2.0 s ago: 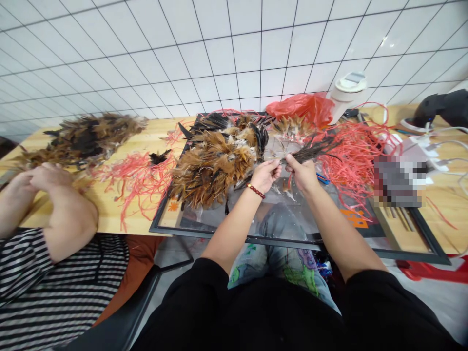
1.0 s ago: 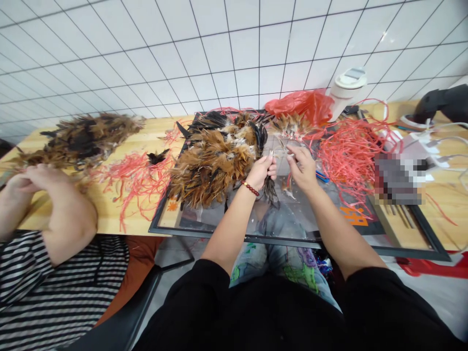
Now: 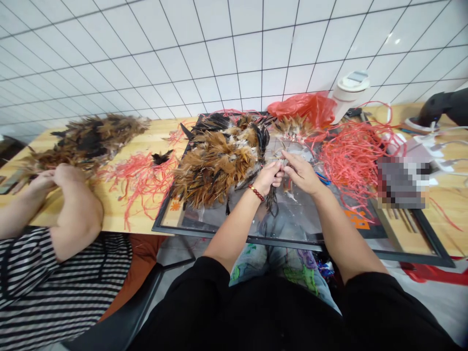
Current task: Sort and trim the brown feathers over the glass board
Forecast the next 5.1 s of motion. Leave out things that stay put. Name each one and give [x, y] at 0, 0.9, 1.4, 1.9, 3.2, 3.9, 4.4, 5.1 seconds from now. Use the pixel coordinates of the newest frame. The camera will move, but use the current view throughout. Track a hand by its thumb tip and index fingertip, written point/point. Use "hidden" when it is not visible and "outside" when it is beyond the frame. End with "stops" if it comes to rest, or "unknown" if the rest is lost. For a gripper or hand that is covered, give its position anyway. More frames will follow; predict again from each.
left hand: [284, 160]/[282, 169] [288, 163]/[283, 174] [290, 163]/[289, 173] [292, 168]/[286, 172] [280, 163]/[282, 168] [281, 163]/[282, 168] [284, 161]/[285, 165] [286, 163]/[290, 168]
right hand: [284, 169]/[277, 153] [284, 166]/[278, 161] [286, 164]/[287, 166] [283, 162]/[287, 166] [316, 160]/[314, 161] [317, 162]/[319, 162] [290, 162]/[295, 167] [285, 164]/[293, 171]

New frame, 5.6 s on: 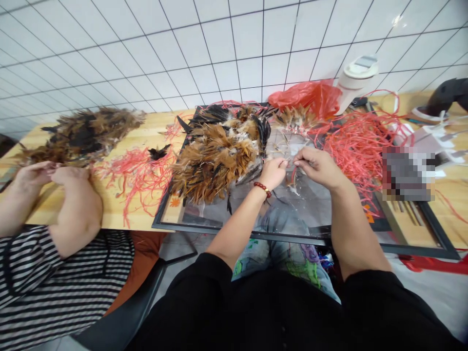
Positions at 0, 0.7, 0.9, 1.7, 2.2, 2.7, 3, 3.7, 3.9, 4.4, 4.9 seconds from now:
left hand: [286, 163]/[289, 170] [295, 167]/[298, 176] [290, 163]/[293, 168] [284, 153]/[285, 160] [298, 170]/[297, 178] [290, 151]/[290, 162] [287, 151]/[286, 158] [281, 147]/[283, 153] [283, 150]/[283, 156] [295, 162]/[296, 166] [293, 155]/[290, 161]
right hand: [297, 163]/[295, 167] [289, 163]/[293, 167] [293, 158]/[292, 160] [291, 158]/[290, 162] [297, 158]/[295, 162] [291, 157]/[290, 162] [290, 158]/[288, 161] [290, 159]/[289, 161] [287, 162]/[287, 166] [291, 160]/[294, 163] [294, 152]/[297, 155]

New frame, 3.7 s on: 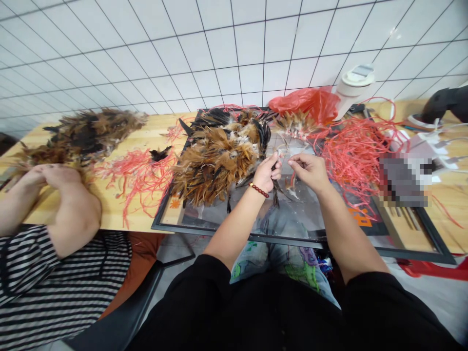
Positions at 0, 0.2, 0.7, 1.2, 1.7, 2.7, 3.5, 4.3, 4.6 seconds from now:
bundle of dark feathers: [275, 185] [274, 186] [277, 190] [281, 186] [276, 176] [280, 167] [278, 174] [274, 165] [274, 167]
left hand: [281, 150]/[282, 157] [283, 154]/[283, 159] [294, 166]/[295, 169] [292, 158]/[289, 164] [280, 153]/[278, 159] [307, 152]/[303, 157] [288, 170]/[291, 172] [289, 169]/[287, 169] [288, 173]/[287, 176]
right hand: [289, 162]/[288, 165] [286, 165]/[286, 169] [290, 164]/[293, 166] [293, 156]/[296, 159] [284, 163]/[287, 166] [303, 140]/[309, 141] [291, 161]/[297, 161] [289, 162]/[296, 160] [286, 165]/[292, 162]

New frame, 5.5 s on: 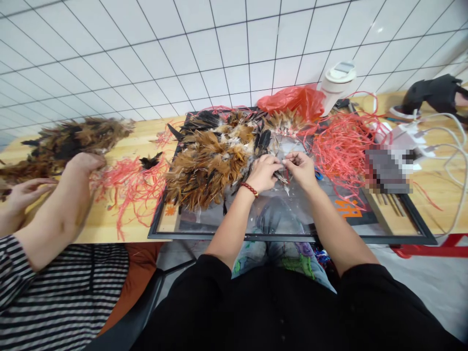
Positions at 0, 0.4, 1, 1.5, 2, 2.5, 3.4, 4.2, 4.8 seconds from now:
bundle of dark feathers: [278, 175] [273, 176] [272, 168] [279, 169] [280, 169] [285, 168] hidden [272, 188] [266, 172]
left hand: [274, 178]/[282, 171] [276, 170]/[281, 171] [272, 155]/[276, 150] [280, 159]/[282, 152] [283, 159]/[283, 155] [291, 159]/[287, 153] unknown
right hand: [280, 160]/[286, 159] [292, 155]/[298, 153] [289, 154]/[288, 145] [287, 157]/[282, 146] [288, 160]/[282, 145] [289, 167]/[289, 141] [317, 144]/[301, 138] [283, 158]/[285, 159] [272, 176]/[275, 176]

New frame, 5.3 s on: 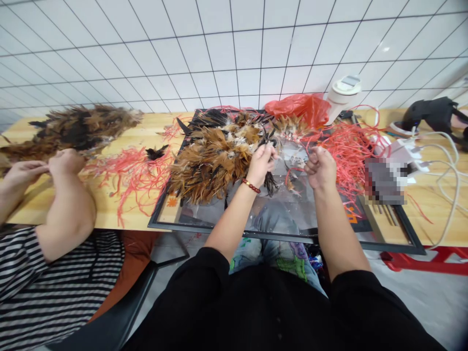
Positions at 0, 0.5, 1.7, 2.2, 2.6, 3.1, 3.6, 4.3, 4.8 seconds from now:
bundle of dark feathers: [269, 178] [274, 191] [269, 186] [269, 186] [268, 186] [274, 184] [269, 183] [279, 186] [273, 184]
left hand: [271, 144]/[272, 153] [289, 164]/[288, 171] [281, 159]/[282, 165] [282, 158]/[283, 164] [281, 160]/[280, 163] [291, 171]/[289, 179] [279, 163]/[281, 165] [298, 175]/[293, 181] [287, 162]/[288, 158]
right hand: [316, 146]/[313, 153] [315, 150]/[314, 154] [284, 171]/[284, 166] [286, 163]/[286, 166] [288, 162]/[290, 164] [298, 162]/[294, 163] [287, 172]/[281, 174] [295, 168]/[297, 169] [292, 165]/[294, 168]

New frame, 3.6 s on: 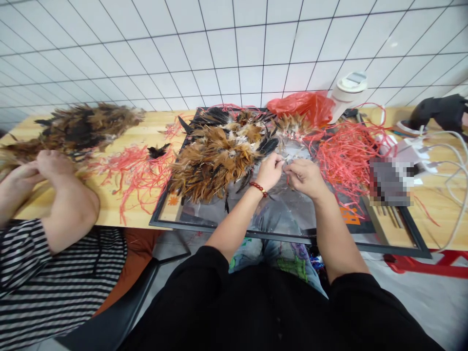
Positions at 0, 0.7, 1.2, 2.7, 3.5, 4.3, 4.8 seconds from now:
bundle of dark feathers: [271, 182] [281, 186] [275, 184] [272, 185] [273, 196] [268, 185] [269, 187]
left hand: [281, 163]/[283, 164] [300, 175]/[295, 181] [289, 162]/[290, 157] [286, 157]/[286, 165] [298, 187]/[292, 192] [280, 158]/[282, 166] [287, 177]/[284, 183]
right hand: [289, 172]/[283, 174] [298, 167]/[300, 168] [294, 164]/[297, 167] [298, 157]/[301, 161] [299, 165]/[298, 165] [291, 158]/[293, 160] [289, 164]/[291, 165]

